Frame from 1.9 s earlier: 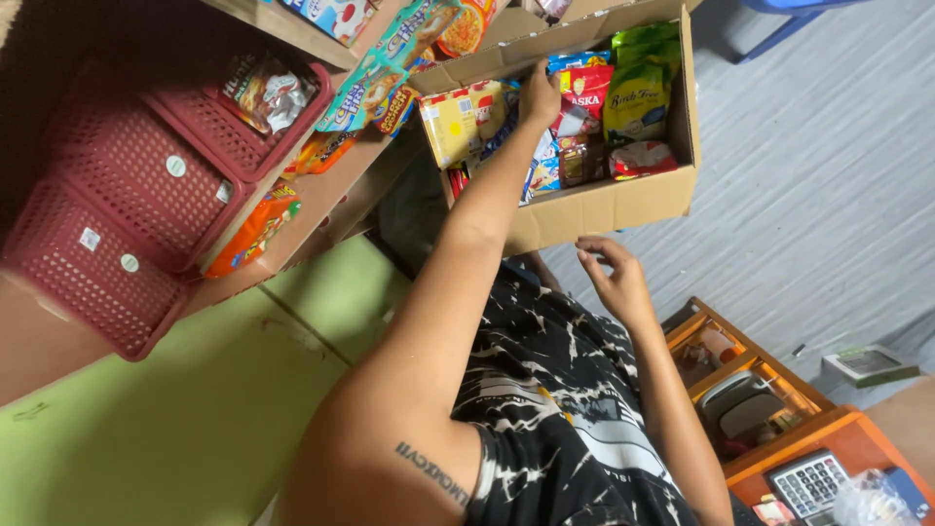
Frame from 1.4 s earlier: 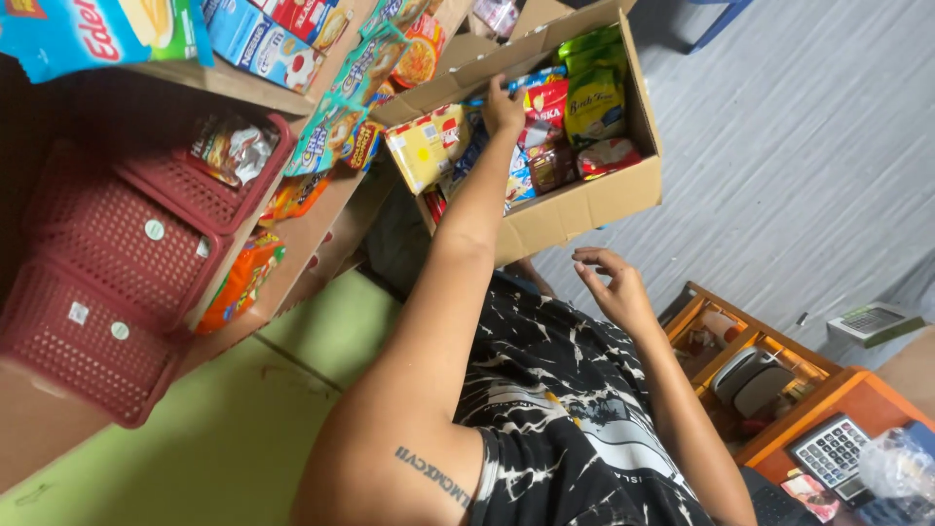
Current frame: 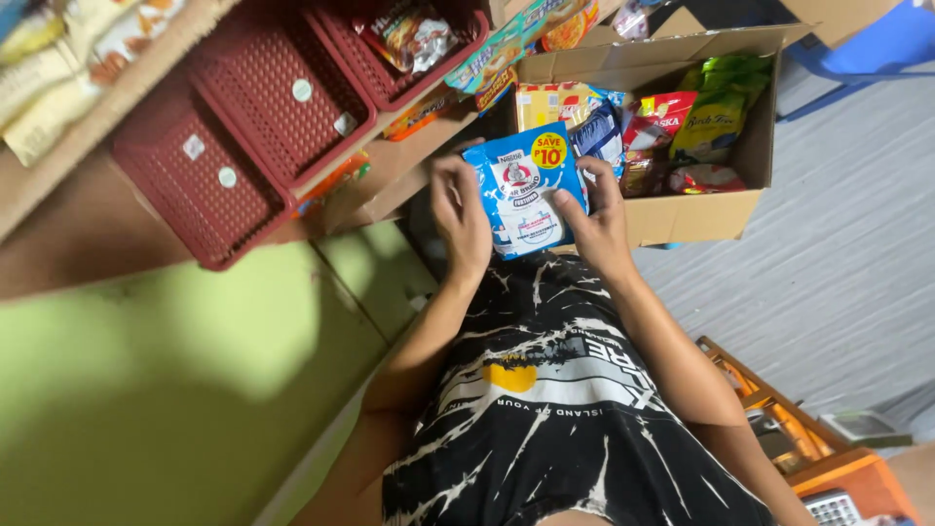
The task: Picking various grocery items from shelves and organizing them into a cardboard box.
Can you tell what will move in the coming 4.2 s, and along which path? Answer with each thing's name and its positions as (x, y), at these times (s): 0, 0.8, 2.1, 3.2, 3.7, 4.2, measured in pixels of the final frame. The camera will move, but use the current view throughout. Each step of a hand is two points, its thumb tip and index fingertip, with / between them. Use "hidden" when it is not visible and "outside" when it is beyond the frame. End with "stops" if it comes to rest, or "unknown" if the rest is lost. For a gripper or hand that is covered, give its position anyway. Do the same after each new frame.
blue Bear Brand milk pouch: (526, 190) (515, 226) (515, 270) (505, 143) stops
left hand: (472, 167)/(466, 161) (507, 236)/(518, 193) (493, 256)/(513, 237) outside unknown
right hand: (552, 201)/(573, 167) (534, 258)/(535, 219) (552, 264)/(554, 246) (523, 182)/(553, 155) (529, 173)/(559, 150) (531, 175)/(558, 151)

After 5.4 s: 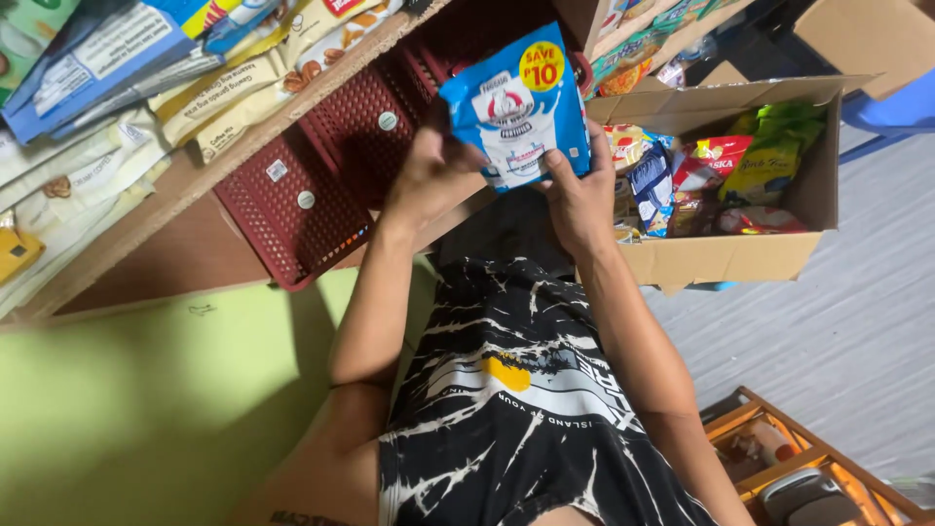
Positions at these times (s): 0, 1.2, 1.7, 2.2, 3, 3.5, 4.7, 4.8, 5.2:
red Alaska milk pouch: (710, 162) (710, 162) (710, 162) (710, 162) (710, 162) (699, 136) (719, 257) (728, 270) (730, 285)
left hand: (473, 141)/(497, 105) outside outside outside (657, 168)/(659, 151) (671, 136)/(665, 121) (634, 247)/(640, 174) (670, 266)/(697, 197) (685, 257)/(684, 240)
right hand: (549, 152)/(572, 119) (555, 205)/(563, 185) (561, 210)/(565, 190) (576, 219)/(578, 202) (664, 252)/(659, 266) (714, 286)/(717, 277) (704, 284)/(730, 223) (708, 291)/(730, 232) (722, 299)/(738, 258)

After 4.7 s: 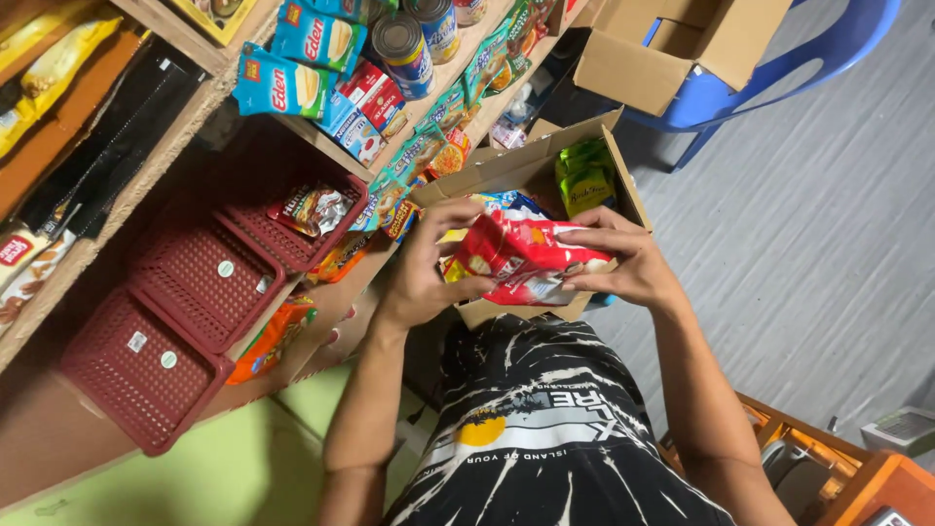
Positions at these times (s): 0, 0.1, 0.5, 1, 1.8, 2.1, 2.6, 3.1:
red Alaska milk pouch: (526, 259) (535, 266) (573, 267) (536, 248) (519, 251) (403, 319) (167, 402) (133, 356)
left hand: (482, 274)/(468, 218) (515, 280)/(511, 222) (534, 271)/(529, 258) (504, 231)/(486, 204) (548, 286)/(526, 249) (505, 317)/(488, 288) (396, 350)/(368, 339) (338, 324)/(328, 315)
right hand: (569, 289)/(564, 235) (571, 293)/(565, 241) (591, 297)/(586, 260) (580, 278)/(584, 247) (612, 255)/(630, 215) (529, 303)/(508, 280) (417, 295)/(404, 289) (374, 264)/(361, 230)

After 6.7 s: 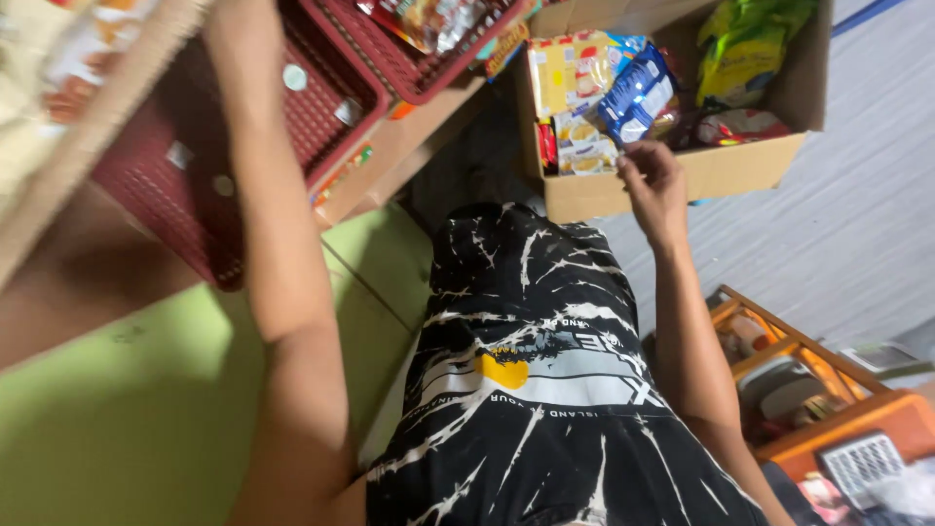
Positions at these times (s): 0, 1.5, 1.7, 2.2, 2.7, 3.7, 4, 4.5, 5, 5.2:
red Alaska milk pouch: (742, 127) (605, 198) (530, 172) (499, 194) (538, 246) (535, 278) (527, 266) (503, 203) (383, 194) (252, 144)
right hand: (618, 161)/(623, 153) (649, 161)/(658, 146) (608, 174)/(648, 121) (512, 235)/(525, 167) (575, 269)/(566, 220) (585, 266)/(574, 239) (580, 242)/(573, 220) (575, 203)/(568, 182) (555, 204)/(558, 161) (547, 200)/(549, 166)

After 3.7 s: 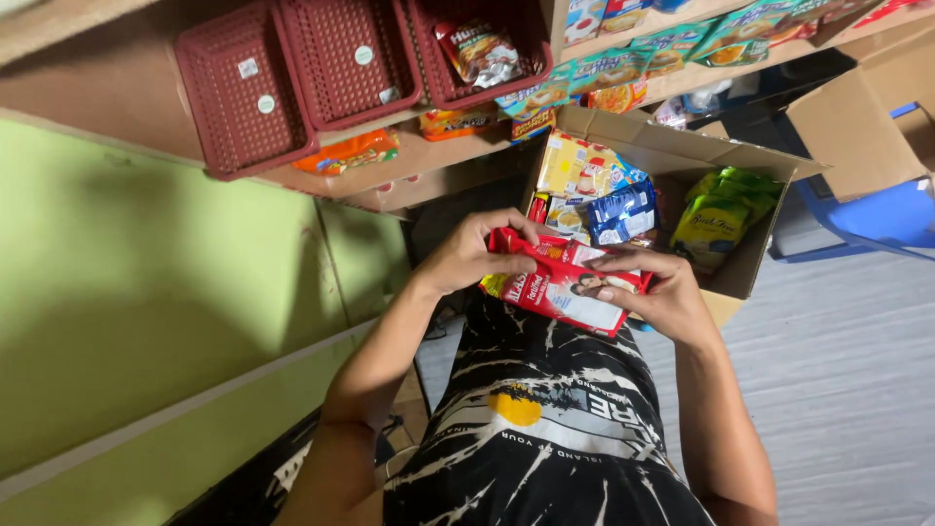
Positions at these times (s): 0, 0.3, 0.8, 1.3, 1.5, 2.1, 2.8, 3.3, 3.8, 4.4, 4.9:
red Alaska milk pouch: (562, 282) (557, 274) (558, 214) (475, 161) (398, 79) hidden hidden hidden hidden hidden hidden
left hand: (533, 268)/(531, 249) (528, 242)/(526, 235) (518, 262)/(516, 213) (487, 210)/(457, 168) (423, 129)/(371, 80) outside outside outside (553, 232)/(555, 214) (536, 232)/(525, 216) (589, 220)/(584, 207)
right hand: (601, 296)/(600, 271) (600, 278)/(601, 259) (608, 245)/(608, 227) (596, 235)/(611, 202) (590, 231)/(602, 204) (596, 228)/(610, 206) (569, 239)/(580, 222) (575, 252)/(574, 243) (585, 274)/(575, 271) (606, 309)/(599, 304) (619, 325)/(613, 318)

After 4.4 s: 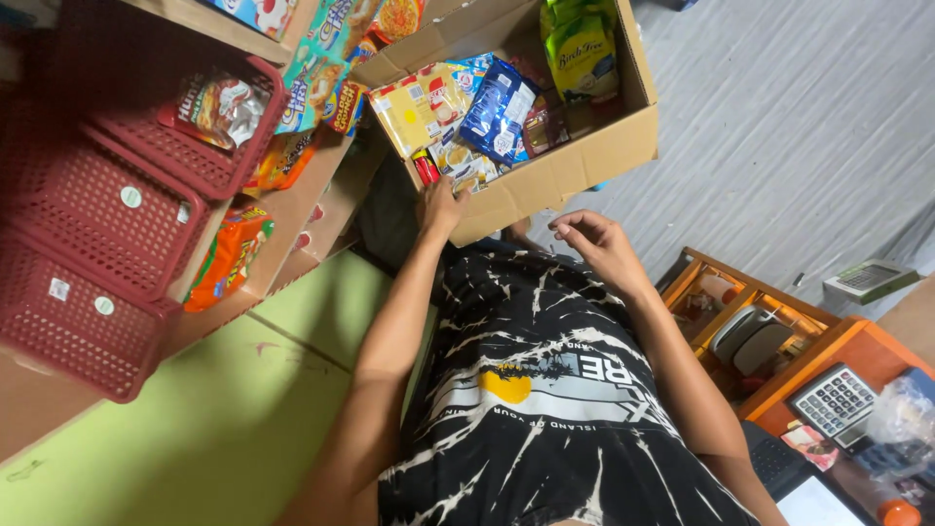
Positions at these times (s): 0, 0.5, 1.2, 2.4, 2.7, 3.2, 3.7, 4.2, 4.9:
green and yellow Birch Tree milk pouch: (581, 58) (581, 58) (612, 46) hidden (309, 522) hidden hidden outside hidden
left hand: (470, 188)/(452, 179) (509, 143)/(496, 133) (574, 63)/(561, 45) (452, 278)/(442, 224) (445, 282)/(447, 262) (348, 249)/(299, 185) (313, 237)/(284, 191) (10, 140)/(6, 127) outside
right hand: (562, 230)/(555, 228) (583, 236)/(576, 232) (613, 249)/(606, 243) (544, 263)/(542, 221) (538, 269)/(527, 242) (484, 222)/(478, 204) (349, 197)/(361, 143) (345, 202)/(351, 158) (377, 206)/(382, 168)

